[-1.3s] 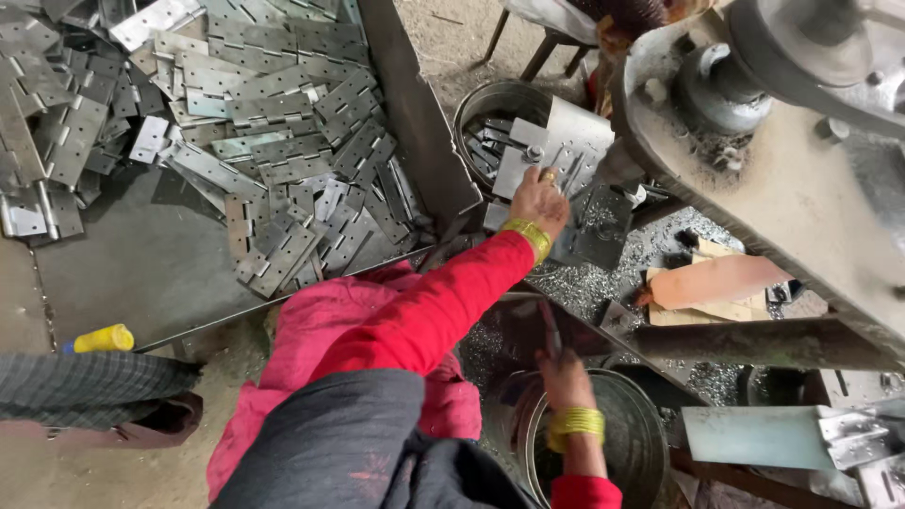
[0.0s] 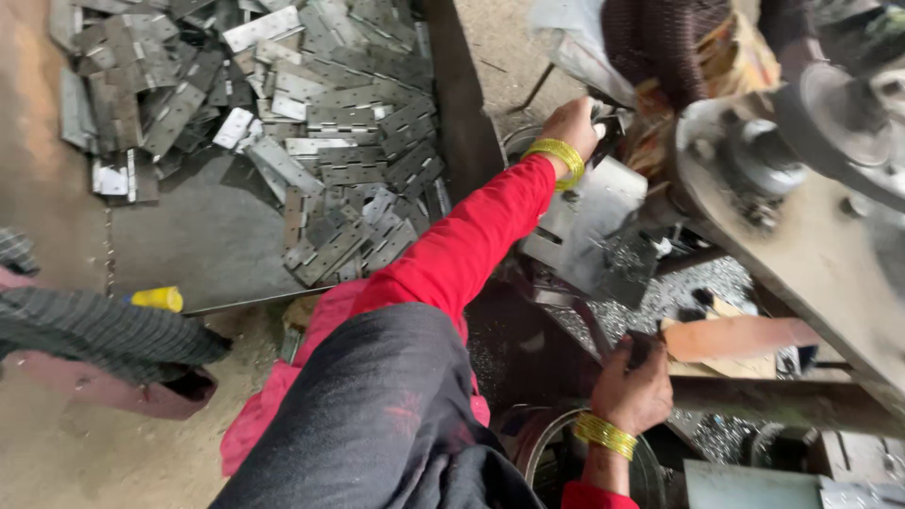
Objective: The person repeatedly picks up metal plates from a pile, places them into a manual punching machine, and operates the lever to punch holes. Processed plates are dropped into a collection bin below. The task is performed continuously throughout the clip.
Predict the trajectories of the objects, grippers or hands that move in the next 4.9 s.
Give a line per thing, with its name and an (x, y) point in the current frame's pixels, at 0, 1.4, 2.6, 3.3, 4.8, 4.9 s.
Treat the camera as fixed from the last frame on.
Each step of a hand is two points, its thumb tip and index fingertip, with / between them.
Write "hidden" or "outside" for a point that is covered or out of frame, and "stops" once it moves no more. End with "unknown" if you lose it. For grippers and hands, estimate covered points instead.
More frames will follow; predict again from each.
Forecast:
bent metal machine lever: (594, 328) (598, 331) (591, 340) (562, 360) (578, 350) (556, 370)
steel hinge plate: hidden (579, 238) (572, 272) (577, 251) (597, 206) (604, 205)
left hand: (609, 115)/(602, 99) (557, 236)/(561, 225) (552, 299)/(554, 286) (564, 278)/(567, 265) (589, 222)/(587, 217) (589, 226)/(588, 219)
right hand: (625, 339)/(645, 343) (595, 353)/(611, 355) (579, 367)/(595, 356) (546, 388)/(558, 401) (558, 375)/(577, 385) (543, 387)/(557, 396)

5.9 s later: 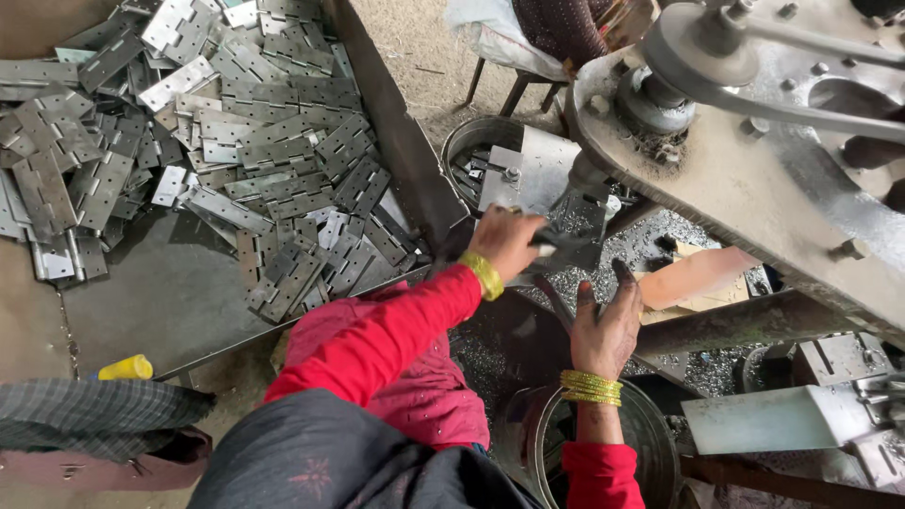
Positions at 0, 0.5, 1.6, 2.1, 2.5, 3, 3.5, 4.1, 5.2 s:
bent metal machine lever: (557, 303) (557, 303) (550, 309) (552, 323) (552, 322) (552, 322) (546, 326) (503, 284) (539, 293)
steel hinge plate: (556, 243) (591, 267) (532, 230) (537, 214) (539, 199) (547, 182) (551, 180) hidden hidden
steel hinge plate: (349, 269) (349, 269) (349, 269) (349, 269) (349, 269) (349, 269) (349, 269) (361, 245) (397, 234)
left hand: (544, 253)/(535, 234) (585, 280)/(572, 258) (518, 261)/(518, 255) (533, 237)/(527, 241) (533, 229)/(528, 232) (540, 211)/(537, 215) (535, 228)/(534, 223) (386, 260)/(386, 249) (405, 248)/(399, 227)
right hand: (582, 283)/(620, 267) (591, 292)/(598, 278) (553, 333)/(571, 328) (546, 352)/(566, 353) (548, 352)/(563, 353) (554, 354)/(577, 356) (565, 348)/(601, 345) (602, 307)/(615, 294) (573, 284)/(599, 276)

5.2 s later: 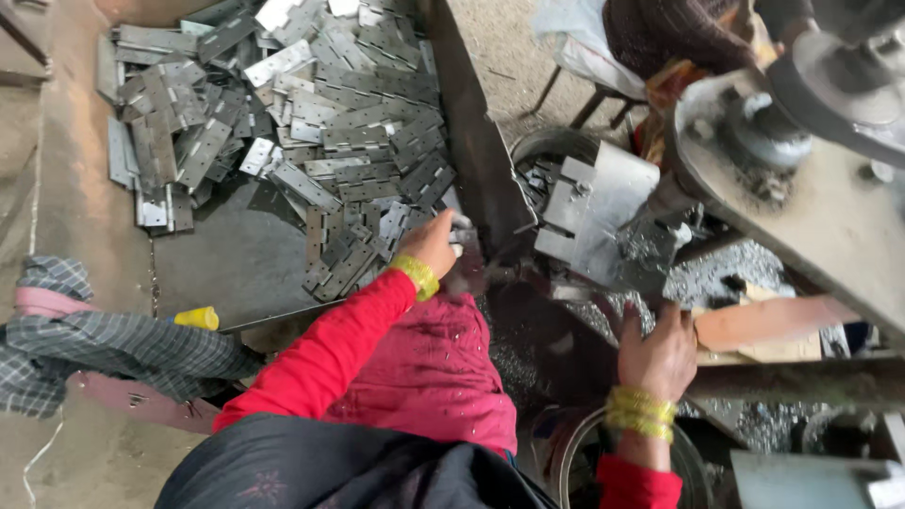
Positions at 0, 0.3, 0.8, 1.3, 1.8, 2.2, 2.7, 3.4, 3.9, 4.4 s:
bent metal machine lever: (609, 314) (611, 321) (604, 320) (592, 358) (601, 355) (599, 354) (600, 339) (606, 337) (587, 364) (606, 355)
steel hinge plate: (458, 232) (599, 255) (596, 252) (600, 238) (603, 215) (614, 203) (607, 233) (594, 259) (600, 245) (601, 240)
left hand: (461, 246)/(457, 225) (580, 274)/(593, 265) (583, 281)/(582, 277) (588, 272)/(587, 269) (597, 250)/(594, 250) (600, 229)/(598, 224) (569, 273)/(572, 255) (581, 284)/(579, 274) (593, 279)/(589, 269) (584, 243)/(601, 231)
right hand: (629, 309)/(659, 306) (635, 315)/(652, 313) (621, 328)/(640, 326) (586, 381)/(601, 389) (581, 378)/(598, 386) (583, 381)/(600, 384) (621, 348)/(666, 348) (626, 333)/(668, 335) (581, 378)/(592, 387) (588, 382)/(601, 386)

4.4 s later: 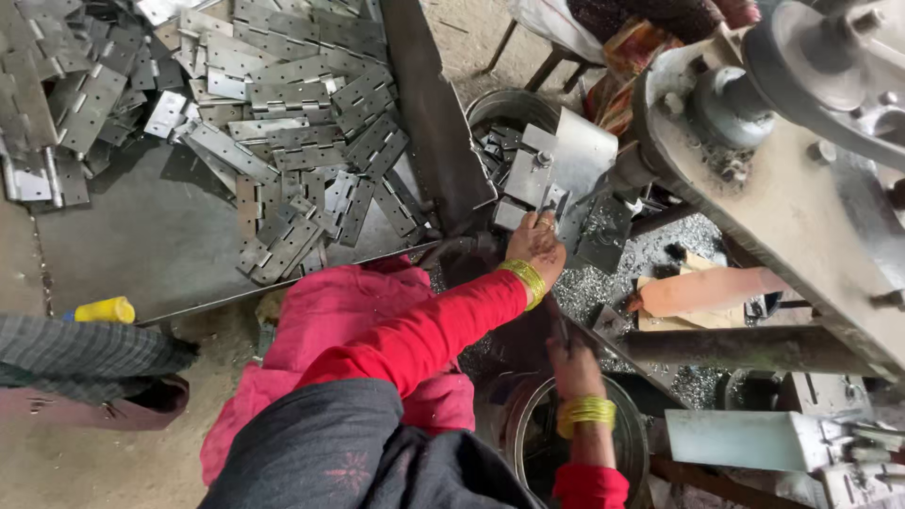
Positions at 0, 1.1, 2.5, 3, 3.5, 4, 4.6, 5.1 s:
bent metal machine lever: (557, 322) (548, 332) (538, 335) (570, 320) (577, 290) (572, 295) (564, 311) (558, 303)
steel hinge plate: (557, 212) (557, 214) (578, 165) stops
steel hinge plate: hidden hidden hidden hidden (364, 152) (348, 182) (547, 229) (545, 220)
left hand: (540, 214)/(557, 202) (549, 207)/(552, 206) (571, 192)/(559, 199) (463, 223)/(470, 206) (364, 146)/(351, 136) (352, 187)/(339, 174) (543, 283)/(560, 268) (543, 251)/(544, 220)
right hand: (541, 349)/(552, 351) (535, 344)/(546, 353) (537, 354)/(554, 356) (610, 332)/(630, 330) (629, 264)/(639, 265) (597, 291)/(618, 295) (584, 305)/(610, 306) (573, 313)/(590, 315)

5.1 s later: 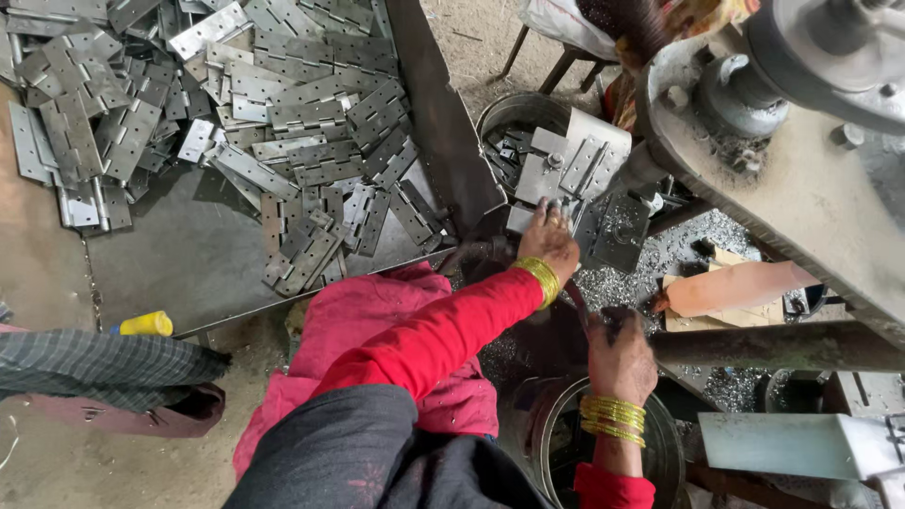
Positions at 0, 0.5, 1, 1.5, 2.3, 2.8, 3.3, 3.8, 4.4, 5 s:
bent metal machine lever: (578, 304) (564, 337) (571, 333) (577, 330) (576, 327) (587, 318) (581, 305) (579, 320) (560, 334) (565, 338)
steel hinge plate: (563, 221) (570, 212) (575, 191) (581, 182) (590, 170) (626, 202) (575, 223) (576, 213) (578, 195) (588, 184)
left hand: (561, 252)/(562, 221) (559, 217)/(564, 213) (576, 207)/(578, 191) (553, 177)/(563, 169) (578, 196)/(574, 193) (611, 240)/(624, 229) (563, 248)/(562, 239) (570, 246)/(567, 239) (578, 222)/(576, 220) (553, 189)/(561, 183)
right hand: (594, 314)/(613, 315) (556, 354)/(570, 355) (561, 351)/(577, 357) (555, 358)/(568, 366) (574, 345)/(595, 351) (624, 298)/(655, 300) (596, 311)/(618, 304) (568, 346)/(584, 352) (555, 354)/(571, 361) (550, 360)/(567, 366)

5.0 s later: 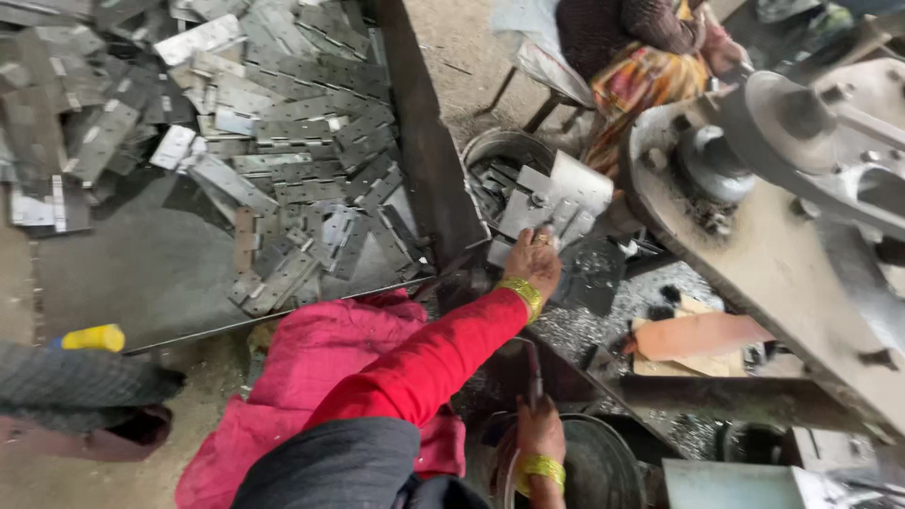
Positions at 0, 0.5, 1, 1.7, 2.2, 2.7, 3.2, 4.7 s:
bent metal machine lever: (534, 373) (532, 373) (563, 335) (565, 320) (553, 323) (552, 330) (552, 341) (549, 361)
steel hinge plate: (344, 240) (344, 240) (348, 231) (358, 258) (405, 250) (529, 255) (545, 265) (559, 241)
left hand: (532, 226)/(539, 221) (572, 234)/(566, 215) (367, 256)/(367, 238) (385, 258)/(372, 245) (398, 242)/(393, 231) (506, 282)/(526, 271) (537, 296)/(536, 279) (547, 280)/(542, 284)
right hand: (518, 395)/(534, 402) (518, 400)/(531, 405) (586, 358)/(597, 357) (582, 334)/(602, 332) (562, 339)/(576, 344) (558, 344)/(574, 355) (544, 366)/(570, 353) (541, 384)/(554, 392)

